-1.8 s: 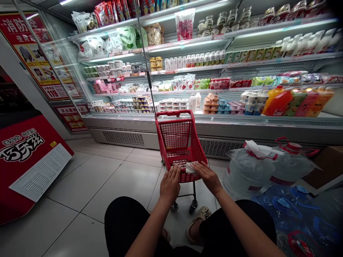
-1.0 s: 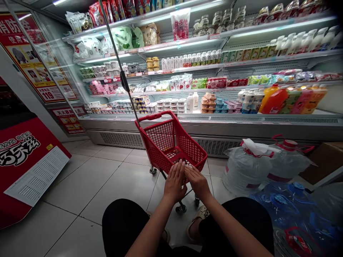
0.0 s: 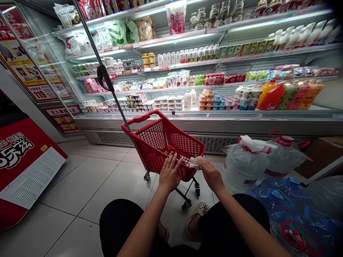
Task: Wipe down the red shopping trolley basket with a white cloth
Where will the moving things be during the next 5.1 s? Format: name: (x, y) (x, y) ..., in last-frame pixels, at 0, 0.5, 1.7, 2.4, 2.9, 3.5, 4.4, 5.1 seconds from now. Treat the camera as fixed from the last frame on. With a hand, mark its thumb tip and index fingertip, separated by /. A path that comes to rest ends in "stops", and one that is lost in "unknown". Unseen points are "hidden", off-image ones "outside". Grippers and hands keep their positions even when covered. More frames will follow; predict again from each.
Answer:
red shopping trolley: (163, 147) (163, 147) (166, 150) (166, 151) (166, 151) (166, 151) (167, 151) (171, 151)
white cloth: (195, 163) (192, 164) (183, 154) (182, 154) (204, 159) (191, 156) (180, 154) (170, 153)
left hand: (176, 174)/(182, 157) (176, 170)/(181, 154) (177, 170)/(181, 152) (180, 171)/(180, 152) (177, 173)/(180, 155) (167, 166)/(166, 149) (167, 167)/(169, 149) (164, 165)/(166, 149)
right hand: (204, 168)/(195, 160) (201, 168)/(192, 161) (190, 161)/(182, 152) (187, 163)/(180, 153) (212, 165)/(205, 155) (200, 162)/(192, 152) (187, 160)/(180, 150) (177, 159)/(169, 150)

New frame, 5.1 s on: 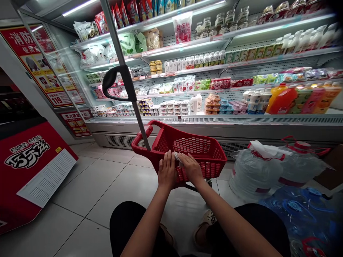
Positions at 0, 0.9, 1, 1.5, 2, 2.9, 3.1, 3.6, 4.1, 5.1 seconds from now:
red shopping trolley: (178, 155) (180, 156) (180, 156) (180, 156) (179, 155) (178, 154) (176, 153) (175, 154) (174, 154) (171, 152)
white cloth: (177, 157) (165, 153) (166, 157) (172, 157) (178, 157) (179, 160) (185, 162) (186, 163) (203, 165) (192, 164)
left hand: (172, 169)/(174, 153) (162, 167)/(163, 148) (161, 167)/(162, 148) (159, 161)/(160, 148) (162, 166)/(167, 152) (172, 170)/(176, 155) (168, 171)/(174, 155) (173, 171)/(180, 156) (170, 169)/(178, 155) (183, 175)/(189, 159)
right hand: (185, 163)/(176, 154) (167, 160)/(160, 151) (170, 161)/(162, 153) (163, 158)/(156, 152) (187, 163)/(178, 155) (186, 166)/(176, 157) (195, 169)/(184, 159) (194, 169)/(186, 159) (213, 171)/(204, 161) (200, 169)/(191, 160)

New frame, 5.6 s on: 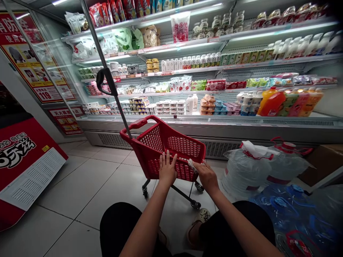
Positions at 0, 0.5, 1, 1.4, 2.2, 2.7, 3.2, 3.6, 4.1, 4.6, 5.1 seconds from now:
white cloth: (191, 164) (188, 166) (182, 169) (187, 163) (189, 163) (180, 170) (176, 170) (173, 172) (180, 170) (175, 167) (173, 173)
left hand: (174, 171)/(176, 154) (165, 170)/(166, 154) (174, 180)/(179, 165) (176, 181)/(172, 165) (180, 177)/(172, 163) (168, 176)/(162, 163) (166, 176)/(161, 162) (167, 177)/(170, 164) (168, 178)/(160, 162) (168, 186)/(165, 170) (165, 187)/(165, 171)
right hand: (201, 170)/(192, 162) (199, 173)/(189, 166) (192, 176)/(182, 169) (193, 168)/(185, 162) (192, 164)/(186, 162) (187, 174)/(178, 167) (188, 175)/(178, 169) (182, 178)/(171, 172) (189, 173)/(180, 168) (184, 167)/(174, 165) (179, 179)/(172, 175)

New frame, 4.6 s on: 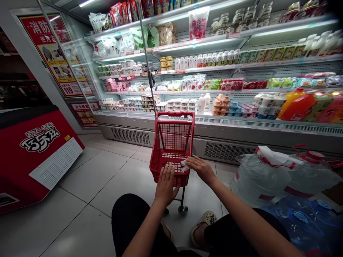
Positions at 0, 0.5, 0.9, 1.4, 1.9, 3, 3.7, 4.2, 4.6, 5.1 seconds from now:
red shopping trolley: (173, 148) (173, 148) (171, 150) (171, 151) (174, 149) (182, 151) (184, 150) (183, 151) (182, 151) (180, 152)
white cloth: (185, 165) (183, 171) (182, 167) (179, 170) (179, 163) (182, 158) (190, 153) (182, 158) (192, 150) (201, 145)
left hand: (177, 183)/(175, 167) (174, 183)/(175, 168) (170, 184)/(172, 170) (167, 184)/(168, 172) (167, 179)/(165, 170) (164, 174)/(169, 163) (168, 176)/(169, 164) (179, 174)/(176, 159) stops
right hand: (194, 166)/(184, 162) (189, 177)/(182, 172) (188, 167)/(181, 165) (183, 171)/(177, 171) (186, 164)/(178, 162) (192, 165)/(184, 157) (199, 160)/(191, 153) (190, 164)/(182, 158) (199, 157)/(191, 151) (210, 150)/(201, 144)

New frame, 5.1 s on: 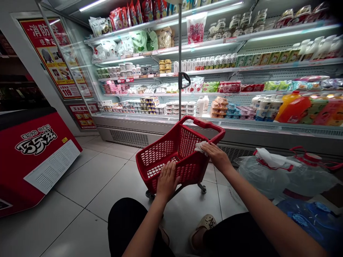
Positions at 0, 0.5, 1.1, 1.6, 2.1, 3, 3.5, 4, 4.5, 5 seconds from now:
red shopping trolley: (179, 154) (179, 154) (179, 154) (179, 155) (179, 155) (181, 153) (186, 152) stops
white cloth: (200, 147) (196, 150) (192, 153) (183, 160) (182, 161) (192, 152) (180, 166) (182, 166) (194, 158) (191, 159)
left hand: (178, 175)/(177, 162) (181, 175)/(182, 161) (179, 176)/(179, 161) (180, 177)/(179, 162) (181, 176)/(179, 162) (166, 180)/(170, 167) (166, 180)/(171, 168) (169, 181)/(176, 169) (169, 184)/(172, 176) (174, 184)/(179, 172)
right hand: (209, 153)/(200, 147) (204, 156)/(195, 150) (201, 159)/(192, 153) (191, 168)/(182, 161) (186, 170)/(179, 163) (201, 158)/(192, 151) (188, 171)/(180, 165) (189, 170)/(180, 164) (201, 163)/(194, 155) (197, 162)/(189, 155)

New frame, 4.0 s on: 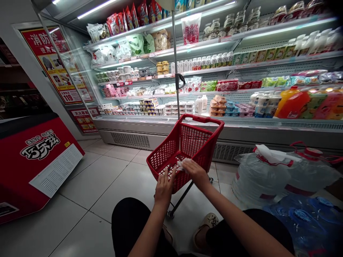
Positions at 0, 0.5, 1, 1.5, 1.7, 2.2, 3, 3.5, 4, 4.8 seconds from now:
white cloth: (181, 165) (193, 157) (190, 157) (183, 173) (192, 165) (189, 169) (190, 172) (197, 170) (190, 172) (189, 174)
left hand: (169, 181)/(175, 168) (170, 183)/(172, 176) (174, 183)/(178, 171) (178, 185)/(181, 170) (172, 178)/(174, 165) (182, 178)/(185, 162) (183, 185)/(183, 168) (171, 180)/(176, 166) (187, 186)/(187, 168) (182, 189)/(186, 171)
right hand: (188, 169)/(180, 163) (201, 162)/(193, 154) (196, 161)/(189, 154) (193, 178)/(183, 172) (201, 169)/(191, 162) (197, 178)/(188, 169) (198, 180)/(189, 171) (207, 176)/(197, 169) (192, 180)/(184, 169) (199, 183)/(188, 174)

